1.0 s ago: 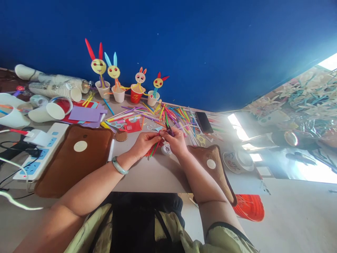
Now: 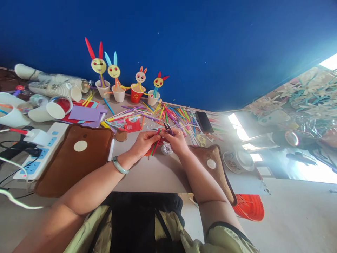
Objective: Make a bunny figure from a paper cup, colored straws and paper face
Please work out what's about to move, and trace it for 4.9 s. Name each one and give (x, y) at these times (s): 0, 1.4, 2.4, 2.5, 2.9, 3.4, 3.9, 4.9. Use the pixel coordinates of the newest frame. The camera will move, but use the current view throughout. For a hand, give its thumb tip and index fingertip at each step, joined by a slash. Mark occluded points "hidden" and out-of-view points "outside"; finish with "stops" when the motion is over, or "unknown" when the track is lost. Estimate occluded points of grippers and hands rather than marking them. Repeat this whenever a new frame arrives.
bundle of colored straws: (155, 146) (151, 140) (155, 143) (155, 145) (155, 146) (151, 137) stops
small roll of clear tape: (166, 148) (166, 148) (173, 136) (171, 138) (167, 138) (157, 123) (157, 123) (154, 121)
black thread snips: (168, 129) (182, 142) (183, 129) (178, 128) (176, 130) (176, 149) (178, 156) (181, 157)
left hand: (164, 134)/(164, 137) (160, 130)/(158, 132) (164, 136)/(164, 137) (165, 138)/(165, 139) (164, 139)/(166, 139) (155, 126)/(152, 124) (155, 125)/(151, 124) (152, 122)/(149, 122)
right hand: (160, 132)/(160, 134) (175, 144)/(181, 146) (182, 129)/(182, 140) (176, 129)/(176, 138) (173, 129)/(171, 137) (175, 153)/(179, 152) (178, 160)/(180, 158) (177, 159)/(178, 156)

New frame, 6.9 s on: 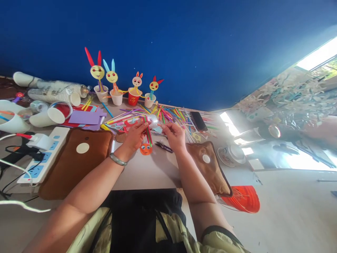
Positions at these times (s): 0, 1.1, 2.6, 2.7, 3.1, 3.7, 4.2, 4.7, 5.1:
bundle of colored straws: (148, 134) (148, 134) (152, 140) (153, 140) (155, 142) (157, 145) (155, 143) (153, 141) (153, 140)
small roll of clear tape: (153, 121) (154, 121) (159, 130) (159, 130) (162, 133) (163, 133) (161, 132) (159, 128) (159, 129)
left hand: (150, 122)/(150, 122) (152, 122)/(150, 123) (157, 132)/(159, 133) (157, 133)/(159, 134) (159, 137)/(160, 139) (163, 142)/(165, 143) (163, 139)/(164, 139) (160, 136)/(162, 135) (160, 136)/(162, 134)
right hand: (163, 124)/(160, 128) (165, 131)/(166, 131) (166, 133)/(165, 134) (167, 133)/(166, 133) (174, 129)/(173, 130) (172, 128)/(170, 130) (171, 125)/(168, 128) (171, 143)/(170, 134) (168, 149)/(167, 145)

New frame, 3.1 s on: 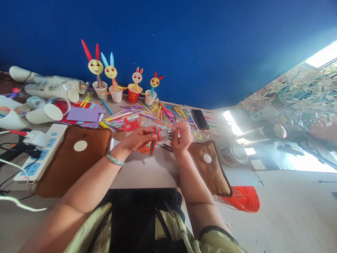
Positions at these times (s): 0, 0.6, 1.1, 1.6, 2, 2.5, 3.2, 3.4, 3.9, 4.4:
black thread snips: (166, 147) (166, 147) (166, 147) (166, 147) (162, 144) (178, 136) (170, 132) (168, 132) (169, 131) (169, 140)
left hand: (159, 135)/(160, 137) (163, 141)/(164, 143) (163, 138)/(164, 138) (160, 134)/(162, 134) (159, 135)/(161, 133) (161, 136)/(161, 137) (164, 140)/(164, 140) (163, 141)/(166, 140) (164, 141)/(164, 141) (163, 138)/(162, 138)
right hand: (175, 128)/(173, 129) (172, 127)/(170, 128) (171, 123)/(169, 126) (171, 142)/(171, 132) (168, 148)/(167, 143) (178, 130)/(177, 141) (172, 128)/(176, 140) (170, 128)/(175, 140) (168, 129)/(175, 140) (169, 134)/(173, 138)

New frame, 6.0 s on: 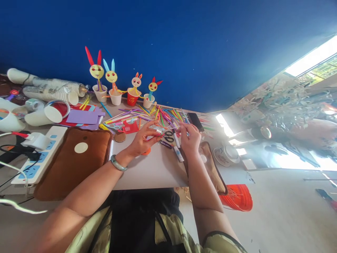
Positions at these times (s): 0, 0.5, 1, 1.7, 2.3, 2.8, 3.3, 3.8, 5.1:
bundle of colored straws: (153, 138) (152, 138) (152, 138) (154, 139) (156, 140) (156, 141) (158, 143) (155, 138) (158, 143)
small roll of clear tape: (158, 130) (158, 129) (158, 130) (160, 131) (161, 131) (163, 131) (167, 131) (163, 131) (162, 150)
left hand: (161, 137)/(161, 137) (161, 137)/(161, 137) (161, 137)/(161, 137) (162, 139)/(162, 139) (163, 141)/(164, 141) (163, 142)/(164, 140) (165, 144)/(167, 143) (162, 139)/(163, 138) (159, 147)/(153, 151)
right hand: (181, 126)/(178, 127) (183, 125)/(180, 131) (180, 126)/(181, 132) (164, 132)/(165, 128) (165, 129)/(163, 130) (168, 124)/(168, 127) (176, 118)/(179, 122) (173, 116)/(174, 121) (160, 134)/(162, 138)

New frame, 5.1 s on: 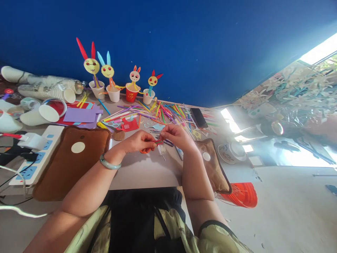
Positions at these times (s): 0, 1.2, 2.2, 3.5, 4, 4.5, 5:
left hand: (159, 145)/(153, 150) (158, 148)/(152, 152) (158, 148)/(151, 152) (158, 143)/(153, 143) stops
right hand: (160, 133)/(162, 136) (155, 138)/(159, 140) (157, 145)/(157, 142) (157, 140)/(158, 137) stops

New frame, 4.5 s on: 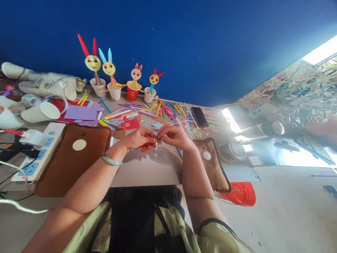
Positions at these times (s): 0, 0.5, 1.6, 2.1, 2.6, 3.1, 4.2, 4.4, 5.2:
bundle of colored straws: (155, 138) (155, 137) (153, 131) (153, 131) (152, 130) (149, 130) stops
small roll of clear tape: (158, 145) (159, 144) (157, 138) (157, 137) (157, 136) (155, 131) (154, 125) stops
left hand: (161, 141)/(156, 142) (160, 140)/(155, 140) (159, 135)/(155, 135) (160, 135)/(156, 134) (160, 132)/(154, 134) (155, 127)/(151, 129) (153, 125)/(149, 127) (153, 124)/(148, 126) (155, 127)/(150, 127)
right hand: (160, 137)/(159, 139) (158, 136)/(159, 138) (155, 131)/(156, 128) (155, 130)/(157, 131) (157, 126)/(156, 129) (150, 135)/(154, 131) (154, 127)/(151, 131) (154, 127)/(155, 131) (153, 129)/(156, 122)

